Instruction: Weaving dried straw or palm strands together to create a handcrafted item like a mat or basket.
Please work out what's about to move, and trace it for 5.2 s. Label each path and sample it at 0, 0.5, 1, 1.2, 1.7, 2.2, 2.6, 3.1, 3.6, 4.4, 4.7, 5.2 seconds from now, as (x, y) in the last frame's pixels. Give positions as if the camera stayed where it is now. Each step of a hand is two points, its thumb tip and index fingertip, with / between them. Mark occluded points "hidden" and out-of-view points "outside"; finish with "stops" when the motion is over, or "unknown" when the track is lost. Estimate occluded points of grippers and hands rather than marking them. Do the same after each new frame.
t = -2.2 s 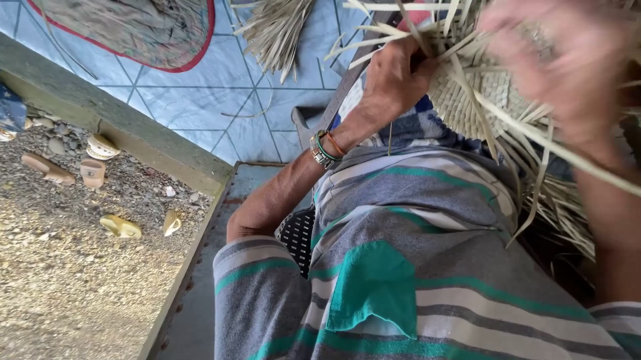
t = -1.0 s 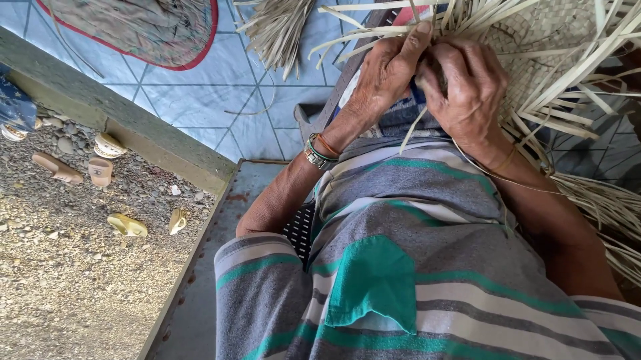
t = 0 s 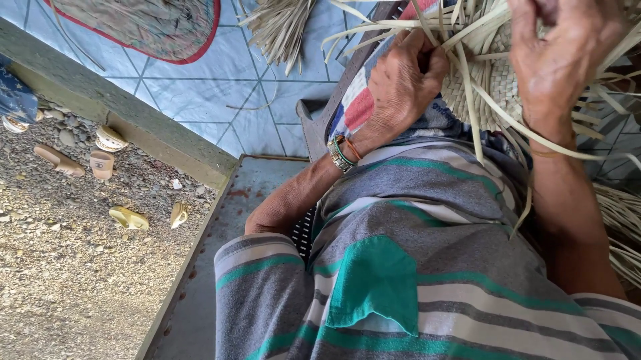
partly woven straw basket: (506, 60) (527, 51) (539, 55) (543, 56) (538, 56) (537, 56) (538, 58) (539, 57) (520, 60) (516, 53) (520, 53) (504, 51)
left hand: (437, 54)/(434, 55) (448, 60)/(449, 50) (459, 54)/(451, 53) (454, 54)/(446, 56) (434, 65)/(433, 64) (434, 72)/(438, 66) (444, 67)/(448, 48) (459, 44)/(445, 64) (429, 65)/(426, 66) (423, 64)/(426, 65) (419, 59)/(418, 59) (426, 52)/(424, 49)
right hand: outside/(528, 12) (452, 43)/(457, 42) (461, 59)/(464, 67) (475, 71)/(483, 57) (462, 64)/(457, 51) (453, 54)/(459, 59) (446, 41)/(459, 21) (459, 63)/(466, 69) (445, 96)/(450, 92) (439, 50)/(437, 46) (427, 33)/(434, 31) (441, 28)/(443, 36)

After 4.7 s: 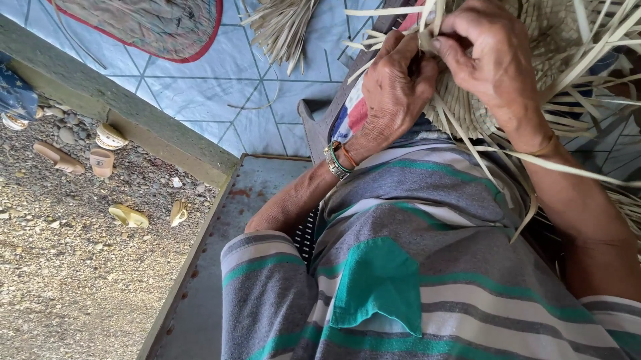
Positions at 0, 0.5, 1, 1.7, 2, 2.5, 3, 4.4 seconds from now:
partly woven straw basket: (526, 55) (509, 54) (523, 57) (528, 50) (533, 45) (533, 54) (527, 52) (516, 61)
left hand: (425, 60)/(424, 60) (431, 53)/(429, 50) (443, 47)/(437, 48) (449, 58)/(440, 54) (442, 51)/(431, 62) (441, 52)/(436, 58) (449, 30)/(413, 61) (453, 53)/(446, 50)
right hand: (432, 35)/(440, 32) (447, 29)/(449, 37) (459, 52)/(454, 62) (453, 45)/(461, 39) (455, 41)/(446, 31) (452, 36)/(457, 29) (393, 117)/(405, 106) (468, 44)/(509, 43)

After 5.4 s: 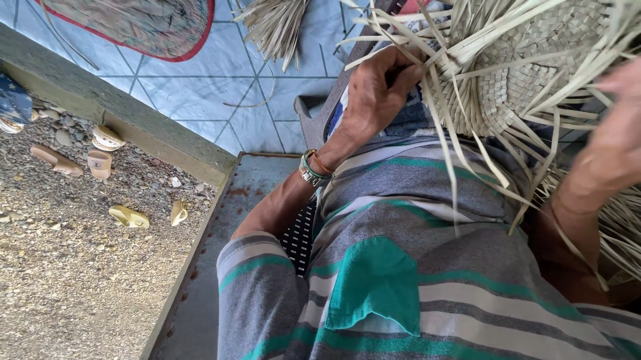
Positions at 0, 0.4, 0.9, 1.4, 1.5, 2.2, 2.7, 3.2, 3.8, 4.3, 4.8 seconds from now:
partly woven straw basket: (516, 60) (510, 49) (515, 44) (527, 39) (527, 39) (514, 39) (512, 44) (512, 45) (506, 48) (502, 51) (516, 49)
left hand: (424, 71)/(421, 69) (409, 71)/(412, 67) (410, 69)/(414, 71) (414, 74)/(415, 75) (415, 73)/(417, 74) (414, 61)/(409, 77) (406, 41)/(411, 63) (395, 17)/(413, 67) (412, 60)/(409, 74) (416, 60)/(417, 54) (435, 61)/(426, 64)
right hand: outside/(591, 81) (434, 53)/(434, 38) (432, 74)/(427, 54) (433, 64)/(436, 61) (436, 59)/(436, 58) (459, 61)/(469, 59) (420, 70)/(417, 43) (387, 69)/(400, 57) (422, 57)/(425, 58) (457, 10)/(465, 22) (463, 33)/(457, 36)

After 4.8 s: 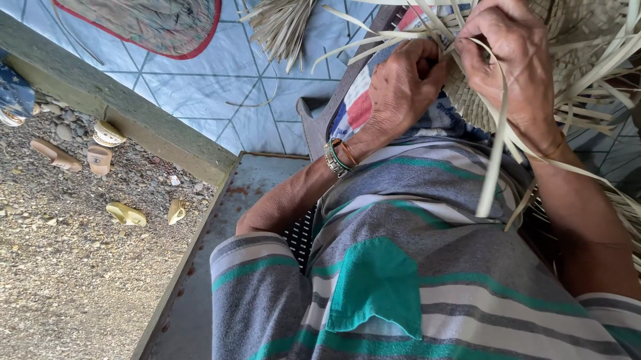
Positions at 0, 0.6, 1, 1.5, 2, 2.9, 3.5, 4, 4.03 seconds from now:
partly woven straw basket: (526, 55) (544, 48) (550, 44) (557, 43) (550, 47) (547, 51) (514, 58) (493, 66) (493, 66)
left hand: (446, 65)/(436, 67) (444, 45)/(436, 59) (445, 47)/(437, 60) (444, 53)/(449, 33) (445, 56)/(445, 47) (440, 69)/(449, 65) (412, 56)/(423, 57) (411, 65)/(411, 73) (411, 65)/(411, 73)
right hand: (474, 37)/(469, 40) (464, 36)/(466, 33) (470, 33)/(471, 24) (459, 30)/(476, 30) (478, 23)/(483, 34) (477, 39)/(490, 41) (439, 49)/(449, 49) (433, 45)/(438, 45) (434, 43)/(439, 45)

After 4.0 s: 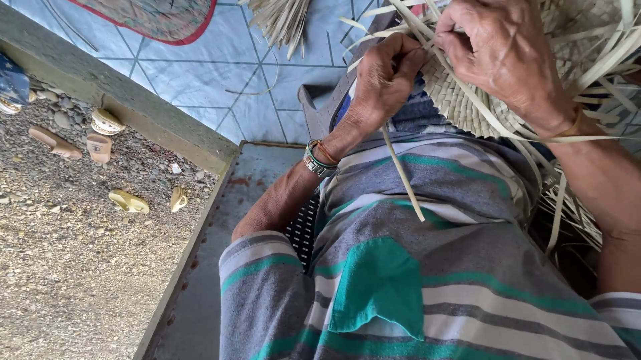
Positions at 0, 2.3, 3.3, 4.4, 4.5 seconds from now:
partly woven straw basket: (511, 58) (506, 61) (530, 48) (530, 55) (529, 55)
left hand: (421, 56)/(421, 65) (428, 49)/(420, 65) (434, 49)/(435, 53) (429, 59)/(438, 36) (433, 51)/(438, 24)

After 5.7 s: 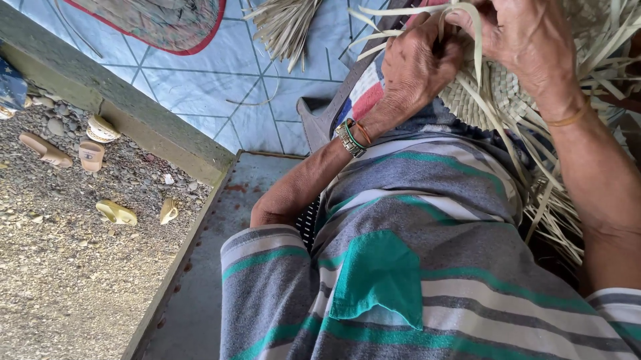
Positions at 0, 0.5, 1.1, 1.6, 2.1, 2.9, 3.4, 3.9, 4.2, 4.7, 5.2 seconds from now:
partly woven straw basket: (511, 55) (517, 63) (522, 56) (547, 50) (569, 32) (572, 28) (552, 28) (540, 38) (542, 39) (540, 40) (532, 45)
left hand: (449, 46)/(445, 36) (462, 43)/(458, 42) (453, 18)/(455, 38) (466, 27)/(457, 42) (477, 26)/(463, 40) (477, 13)/(454, 35) (471, 30)/(461, 44) (451, 38)/(446, 51) (443, 33)/(441, 49) stops

